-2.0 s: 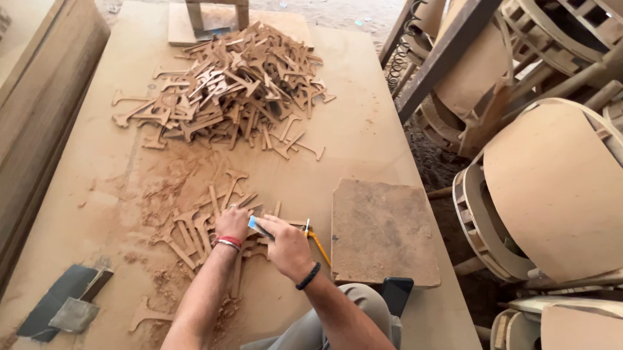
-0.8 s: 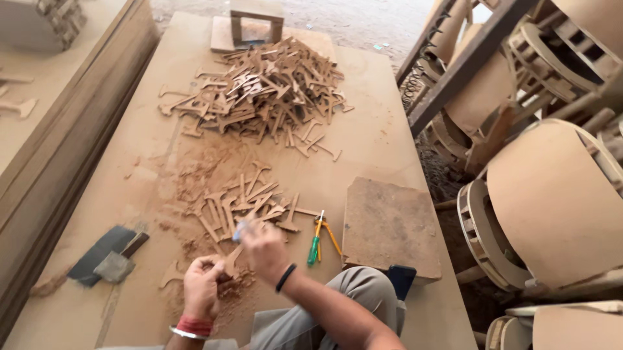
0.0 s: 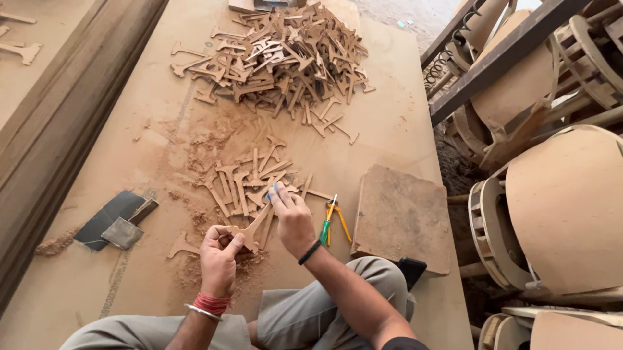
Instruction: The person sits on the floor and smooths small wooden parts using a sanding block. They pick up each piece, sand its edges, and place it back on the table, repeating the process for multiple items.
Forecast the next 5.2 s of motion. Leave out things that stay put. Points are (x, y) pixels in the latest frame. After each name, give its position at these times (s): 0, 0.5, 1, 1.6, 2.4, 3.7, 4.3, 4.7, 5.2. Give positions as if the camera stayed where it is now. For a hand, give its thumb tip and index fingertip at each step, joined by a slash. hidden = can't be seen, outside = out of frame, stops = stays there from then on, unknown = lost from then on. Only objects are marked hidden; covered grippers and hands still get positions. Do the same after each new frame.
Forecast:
small blue sanding block: (274, 192) (254, 210) (260, 204) (260, 205) (262, 208) (252, 217) (281, 184) (271, 199) (256, 212)
T-shaped wooden piece: (255, 226) (251, 230) (249, 229) (255, 229) (255, 232) (245, 234) (254, 227) (257, 227) (252, 228)
left hand: (238, 235)/(233, 234) (239, 234)/(234, 232) (238, 238)/(234, 235) (235, 238)/(232, 236) (248, 239)/(245, 237) (242, 240)/(237, 251) (235, 242)/(237, 243) stops
right hand: (278, 220)/(268, 194) (270, 228)/(256, 207) (272, 221)/(257, 201) (277, 218)/(261, 201) (274, 227)/(259, 209) (277, 223)/(260, 204) (286, 213)/(273, 196) (281, 211)/(268, 199) (272, 222)/(259, 214)

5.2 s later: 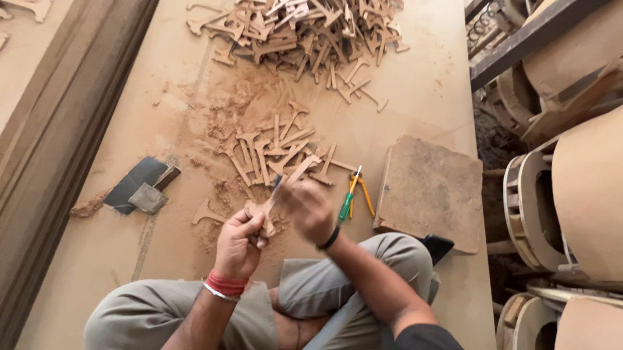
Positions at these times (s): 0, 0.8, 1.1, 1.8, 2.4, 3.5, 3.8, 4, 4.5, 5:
small blue sanding block: (277, 184) (298, 163) (284, 179) (287, 178) (298, 168) (272, 188) (281, 182) (264, 206) (272, 186) (254, 217)
T-shaped wooden piece: (274, 199) (276, 200) (275, 199) (274, 200) (292, 214) (241, 204) (238, 203) stops
left hand: (258, 215)/(261, 217) (265, 216)/(264, 217) (264, 214)/(266, 216) (261, 213)/(261, 217) (290, 236)/(288, 220) (254, 204)/(255, 202) (252, 205)/(253, 203) (249, 202)/(249, 200) stops
right hand: (294, 194)/(281, 186) (306, 190)/(293, 173) (302, 191)/(285, 179) (302, 189)/(288, 177) (311, 189)/(297, 173) (283, 213)/(268, 196) (291, 206)/(276, 190) (282, 213)/(263, 202) (282, 214)/(263, 201) (276, 224)/(255, 213)

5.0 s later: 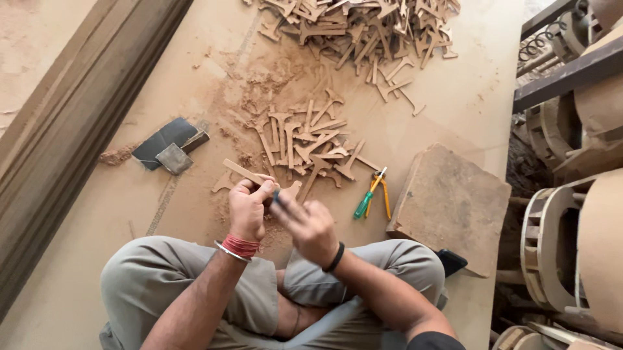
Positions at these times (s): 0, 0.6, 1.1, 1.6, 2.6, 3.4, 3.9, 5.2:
small blue sanding block: (277, 197) (294, 177) (274, 199) (302, 166) (292, 175) (297, 186) (293, 188) (290, 181)
right hand: (297, 208)/(279, 193) (302, 203)/(287, 187) (293, 206)/(279, 196) (306, 196)/(294, 174) (303, 195)/(288, 179) (302, 210)/(289, 198) (308, 200)/(292, 184) (297, 204)/(283, 189)

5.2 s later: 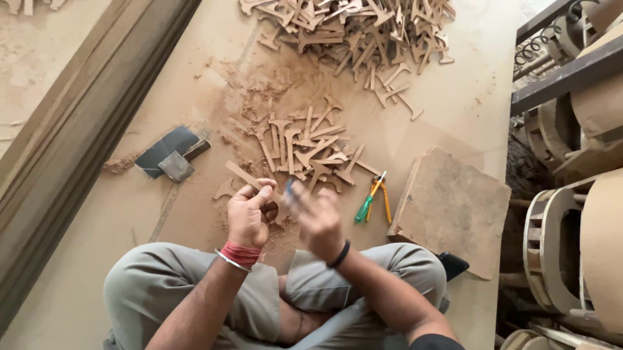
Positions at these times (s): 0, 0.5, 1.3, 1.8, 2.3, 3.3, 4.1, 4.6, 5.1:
small blue sanding block: (290, 187) (277, 205) (297, 178) (283, 195) (296, 183) (282, 200) (321, 169) (285, 197) (300, 201)
T-shaped wooden piece: (256, 184) (264, 192) (258, 184) (255, 180) (264, 185) (271, 189) (260, 185) (268, 189) (284, 180)
left hand: (267, 186)/(268, 183) (266, 192)/(271, 191) (268, 189)/(270, 186) (267, 185)/(269, 182) (276, 189)/(278, 185) (273, 188)/(276, 186) (266, 184)/(268, 183) (278, 199)/(275, 182) (292, 208)/(293, 182)
right hand: (297, 209)/(283, 195) (290, 214)/(279, 208) (303, 206)/(289, 193) (298, 210)/(281, 196) (310, 206)/(297, 186) (294, 224)/(278, 209) (327, 186)/(313, 171) (304, 214)/(285, 195) (300, 206)/(295, 189)

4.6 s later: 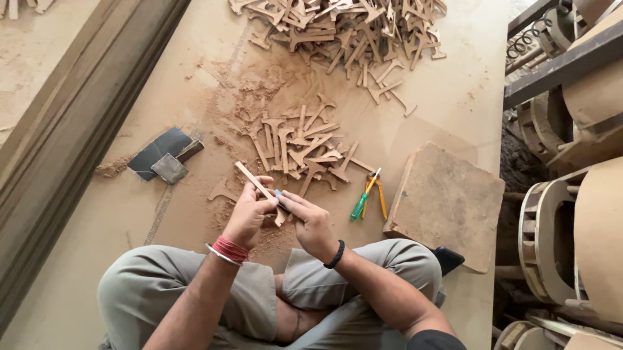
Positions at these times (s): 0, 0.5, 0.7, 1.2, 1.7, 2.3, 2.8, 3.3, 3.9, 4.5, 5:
small blue sanding block: (279, 196) (295, 200) (302, 176) (356, 143) (344, 162) (345, 160) (349, 162) (351, 159) (351, 151) (287, 157) (276, 143)
T-shaped wooden piece: (262, 189) (278, 180) (289, 188) (300, 196) (305, 212) hidden hidden hidden hidden hidden hidden
T-shaped wooden piece: (309, 177) (309, 177) (309, 177) (309, 177) (309, 177) (309, 177) (309, 177) (323, 168) hidden hidden hidden
left hand: (273, 199)/(269, 182) (286, 207)/(287, 181) (286, 209)/(293, 194) (292, 224)/(300, 210) (296, 236)/(298, 225) (130, 78)/(105, 64) (290, 147)/(284, 138) (324, 163)/(326, 158) (311, 142)/(308, 135) (283, 202)/(280, 190) (267, 213)/(259, 199)
right hand: (298, 212)/(279, 194) (295, 205)/(289, 188) (308, 195)/(297, 180) (359, 161)/(350, 139) (349, 169)/(340, 153) (350, 167)/(344, 150) (356, 169)/(349, 149) (359, 168)/(353, 148) (345, 156)/(349, 144) (273, 145)/(268, 132) (266, 147)/(260, 129)

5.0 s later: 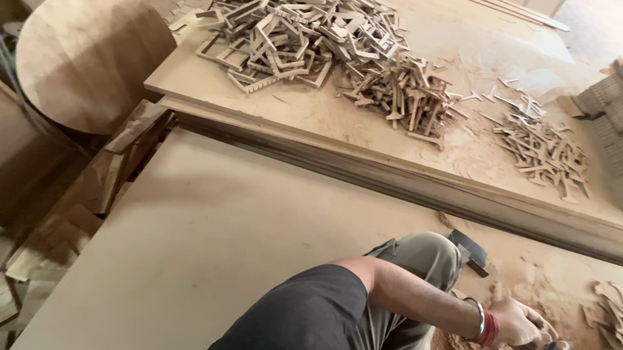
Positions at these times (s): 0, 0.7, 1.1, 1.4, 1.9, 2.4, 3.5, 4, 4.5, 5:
small blue sanding block: (562, 345) outside outside outside outside outside outside outside outside outside
left hand: (582, 343)/(575, 334) outside outside outside (493, 344)/(498, 349) (488, 343)/(492, 347) (504, 349)/outside outside (474, 335)/(497, 334) (484, 346)/(485, 343)
right hand: (555, 335)/(563, 327) outside outside outside outside outside outside outside outside outside

